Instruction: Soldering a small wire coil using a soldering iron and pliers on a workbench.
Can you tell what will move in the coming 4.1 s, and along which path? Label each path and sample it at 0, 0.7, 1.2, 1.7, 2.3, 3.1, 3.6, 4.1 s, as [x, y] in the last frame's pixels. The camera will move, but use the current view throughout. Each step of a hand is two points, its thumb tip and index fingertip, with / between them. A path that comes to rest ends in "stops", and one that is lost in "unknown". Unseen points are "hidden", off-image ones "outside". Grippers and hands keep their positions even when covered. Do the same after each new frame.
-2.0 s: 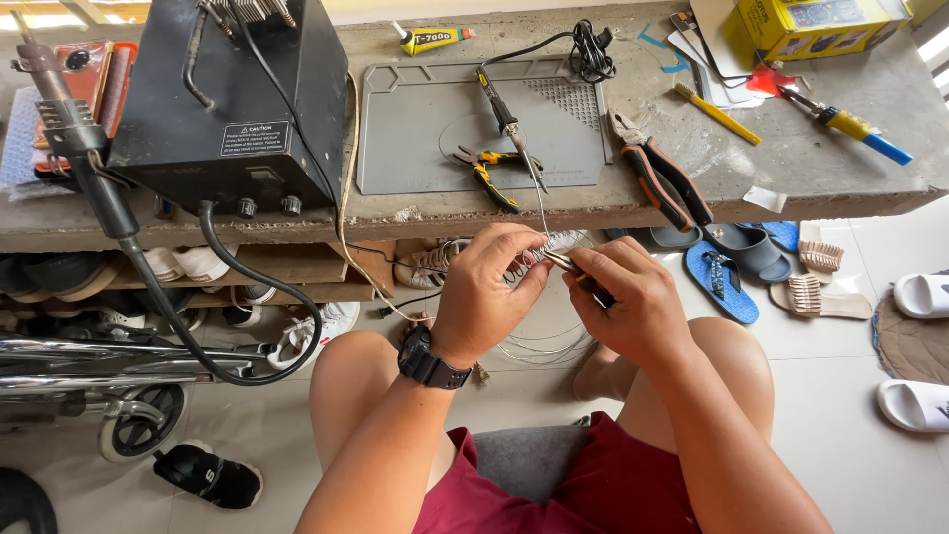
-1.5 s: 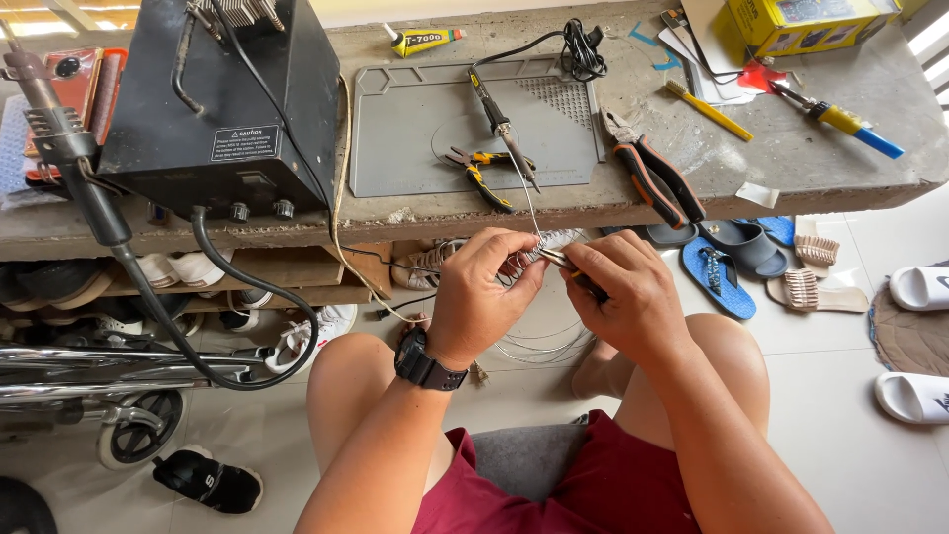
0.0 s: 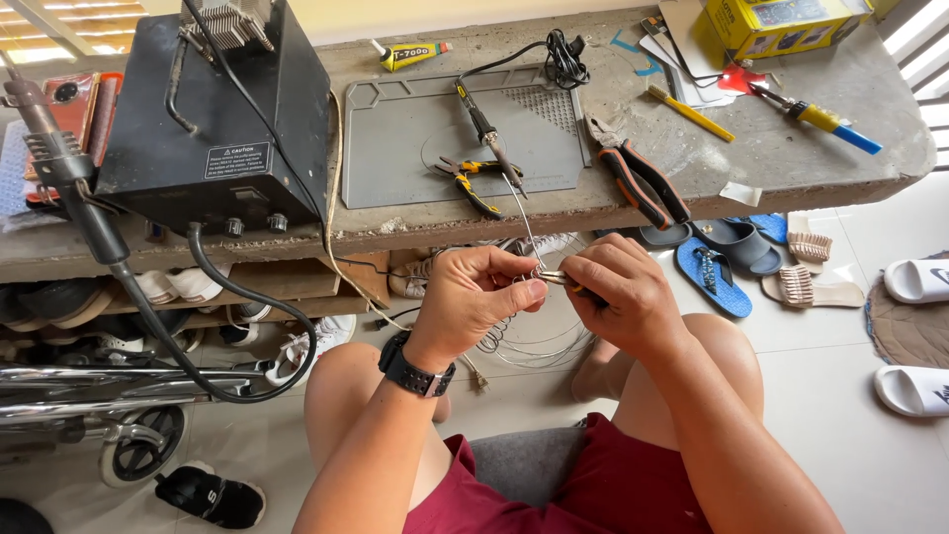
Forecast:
silver wire coil: [512, 304] [508, 265] [510, 266] [507, 268] [509, 267] [507, 311] [505, 292] [496, 260]
small yellow-black round-nose pliers: [575, 285] [571, 274] [569, 273] [562, 268] [556, 269] [559, 274] [558, 265] [587, 262]
left hand: [544, 290]/[536, 268] [531, 265]/[522, 248] [530, 266]/[525, 250] [534, 263]/[519, 252] [531, 261]/[517, 255] [531, 262]/[534, 264] [533, 274]/[531, 251] [532, 261]/[529, 242]
right hand: [566, 273]/[557, 270] [569, 271]/[558, 259] [566, 270]/[555, 258] [563, 263]/[552, 250] [554, 269]/[552, 262] [557, 267]/[551, 262] [556, 258]/[552, 246] [565, 266]/[566, 245]

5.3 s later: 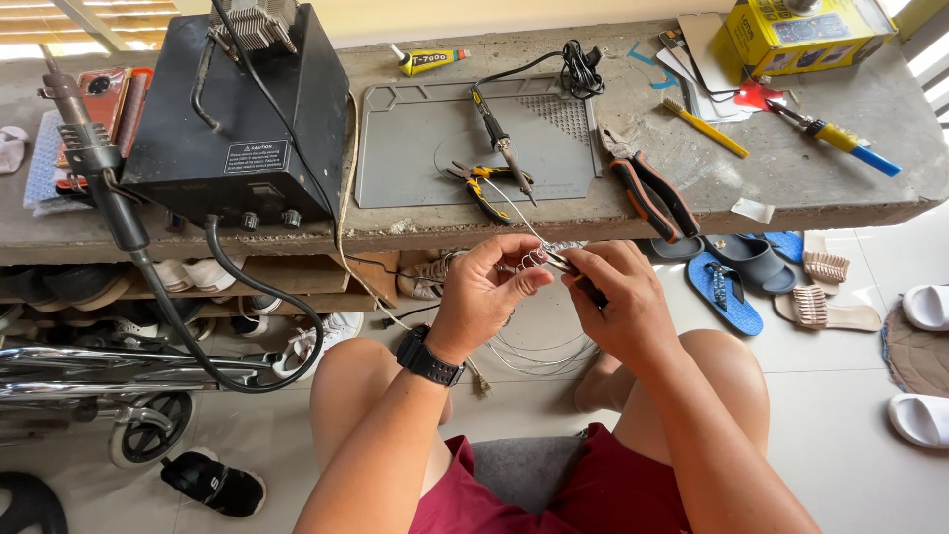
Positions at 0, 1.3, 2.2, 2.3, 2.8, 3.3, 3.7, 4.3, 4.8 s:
silver wire coil: [525, 264] [518, 305] [528, 300] [528, 298] [530, 285] [544, 253] [531, 250] [479, 235] [453, 235]
small yellow-black round-nose pliers: [577, 276] [568, 278] [574, 276] [577, 273] [601, 250] [682, 151] [669, 158] [688, 155] [688, 155]
left hand: [549, 272]/[539, 244] [531, 255]/[541, 245] [534, 254]/[539, 239] [539, 253]/[542, 231] [544, 246]/[549, 228] [534, 224]/[551, 206] [505, 213]/[529, 194] [453, 211]/[465, 195] [426, 216]/[437, 196]
right hand: [568, 277]/[562, 254] [575, 267]/[565, 254] [565, 266]/[561, 245] [574, 265]/[569, 241] [623, 261]/[600, 233] [671, 167]/[682, 151] [644, 163]/[652, 144] [497, 277]/[501, 253] [530, 123]/[530, 133]

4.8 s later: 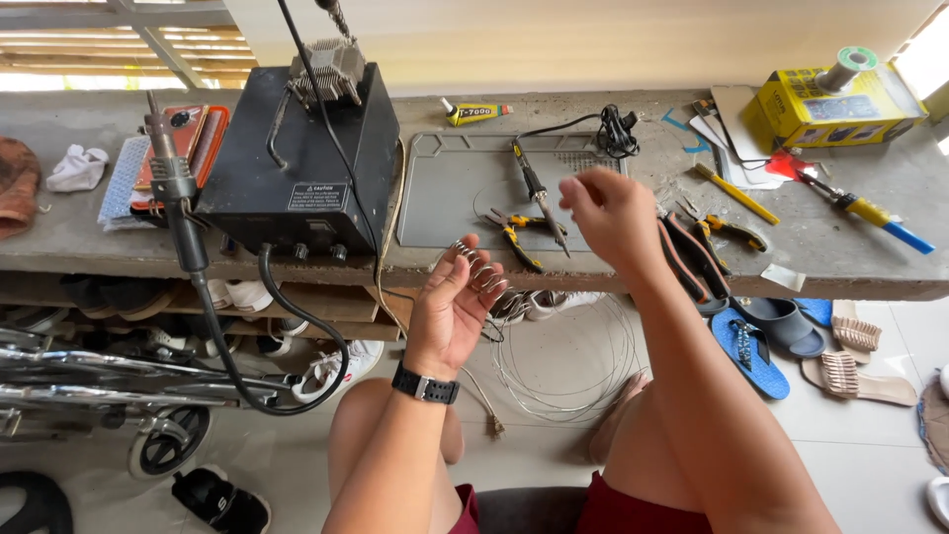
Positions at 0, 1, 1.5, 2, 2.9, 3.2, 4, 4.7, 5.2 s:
silver wire coil: [485, 277] [525, 251] [499, 232] [504, 238] [534, 218] [536, 218] [528, 221] stops
black soldering iron with bundled cord: [535, 187] [621, 195] [639, 162] [635, 157] [594, 185] [608, 180] [636, 174] [577, 196] [584, 195]
left hand: [462, 257]/[472, 239] [481, 256]/[485, 257] [464, 265]/[469, 249] [472, 271]/[471, 249] [488, 254]/[472, 231] [492, 259]/[477, 232] [478, 252]/[472, 235] stops
right hand: [566, 179]/[565, 187] [629, 167]/[620, 146] [667, 141]/[669, 119] [661, 137]/[668, 118] [621, 170]/[623, 151] [634, 167]/[637, 147] [665, 156]/[665, 139] [594, 183]/[593, 165] [600, 185]/[599, 167]

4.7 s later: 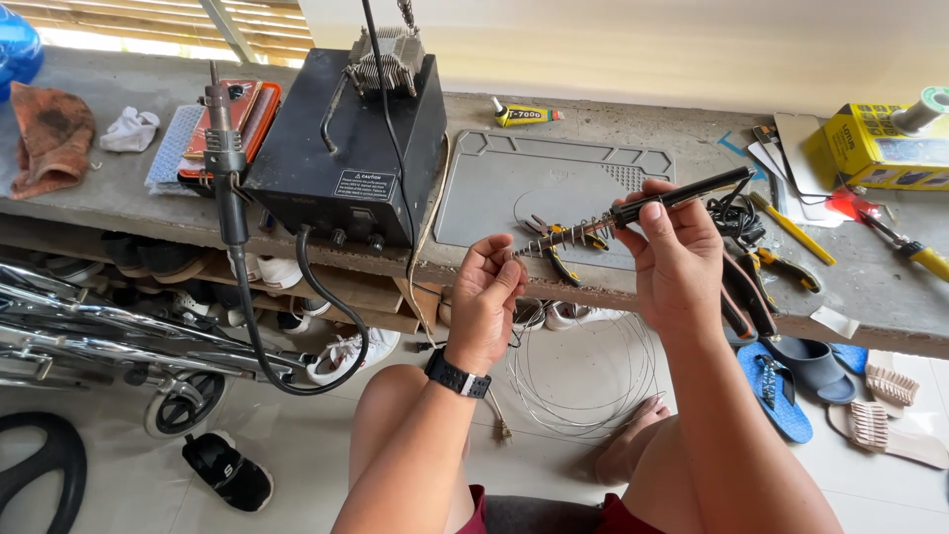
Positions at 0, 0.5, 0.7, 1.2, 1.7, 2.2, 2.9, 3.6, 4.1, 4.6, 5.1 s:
silver wire coil: [568, 236] [570, 234] [573, 236] [567, 240] [563, 238] [544, 230] [541, 236] [550, 226] [559, 232] stops
black soldering iron with bundled cord: [627, 215] [635, 214] [635, 215] [617, 221] [607, 222] [602, 215] [605, 220] [612, 214] [618, 213] [612, 211] [612, 202]
left hand: [516, 262]/[505, 240] [513, 260]/[507, 240] [514, 262]/[510, 238] [512, 266]/[518, 249] [506, 260]/[513, 247] [490, 253]/[498, 240] [505, 264]/[497, 237] [499, 255]/[489, 239] [511, 271]/[497, 247] stops
right hand: [649, 204]/[649, 185] [655, 207]/[655, 187] [658, 205]/[656, 187] [637, 214]/[633, 194] [633, 215]/[625, 194] [645, 215]/[631, 191] [630, 222]/[623, 200] [633, 225]/[620, 216] [660, 210]/[626, 184] [648, 221]/[630, 188] [664, 220]/[651, 188]

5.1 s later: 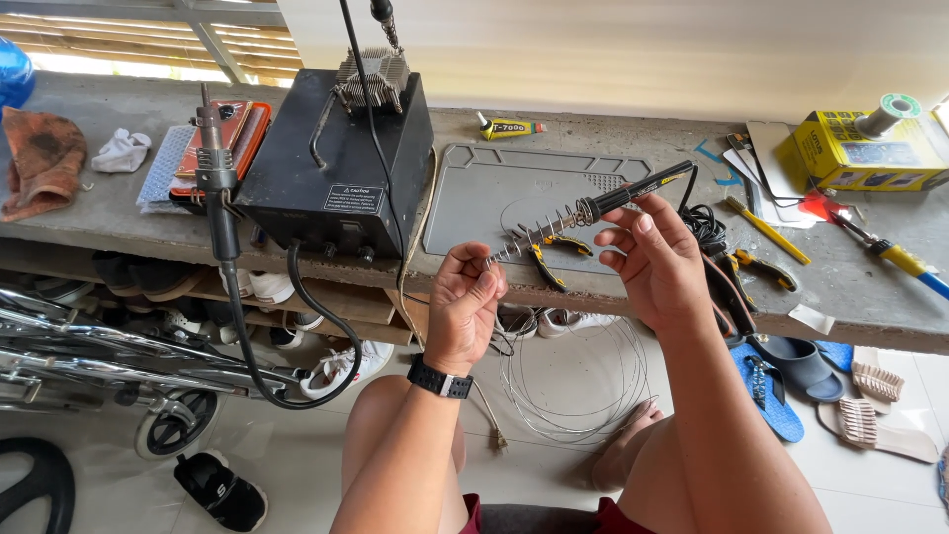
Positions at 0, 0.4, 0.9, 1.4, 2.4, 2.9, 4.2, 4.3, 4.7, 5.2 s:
silver wire coil: [543, 233] [538, 234] [544, 245] [554, 274] [585, 261] [583, 268] [565, 259] stops
black soldering iron with bundled cord: [593, 208] [589, 206] [593, 222] [623, 215] [587, 244] [595, 246] [566, 245] stops
left hand: [495, 275]/[483, 250] [495, 275]/[484, 252] [502, 278]/[502, 276] [519, 298]/[521, 301] [550, 290]/[555, 284] [549, 298]/[552, 293] stops
right hand: [643, 223]/[630, 193] [632, 220]/[621, 193] [623, 208]/[624, 186] [653, 199]/[663, 160] [599, 230]/[609, 191] [610, 228]/[614, 185] [569, 234]/[579, 193] [570, 234]/[578, 194] [589, 218]/[592, 188] [589, 224]/[588, 191]

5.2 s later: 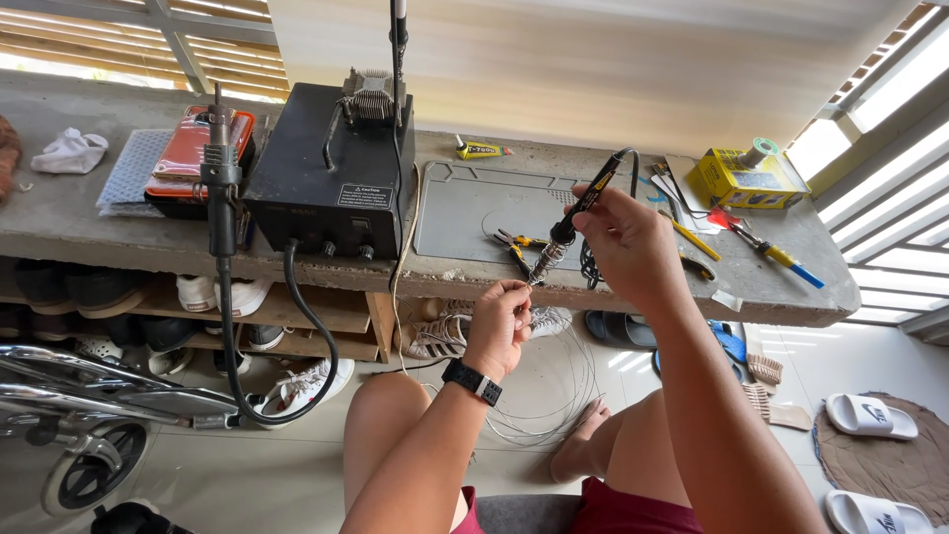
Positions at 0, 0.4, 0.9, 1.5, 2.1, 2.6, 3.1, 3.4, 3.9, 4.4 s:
silver wire coil: [547, 258] [546, 255] [543, 254] [532, 258] [532, 266] [527, 258] [509, 249] [502, 247] [471, 269] [479, 264]
black soldering iron with bundled cord: [565, 231] [569, 228] [568, 226] [551, 232] [555, 236] [556, 230] [518, 216] [501, 210] [425, 260] [440, 270]
left hand: [528, 290]/[529, 286] [523, 286]/[525, 281] [525, 285]/[526, 282] [517, 279]/[517, 280] [513, 281]/[524, 283] [506, 278]/[515, 279] [496, 273]/[508, 273] [497, 272]/[510, 271] [507, 274]/[522, 268] [492, 265]/[505, 249]
right hand: [581, 215]/[579, 189] [591, 206]/[599, 173] [590, 200]/[596, 175] [579, 210]/[580, 181] [580, 213]/[584, 183] [569, 222]/[580, 193] [585, 284]/[580, 274] [581, 307]/[573, 298] [569, 316]/[561, 305] [454, 292]/[449, 257]

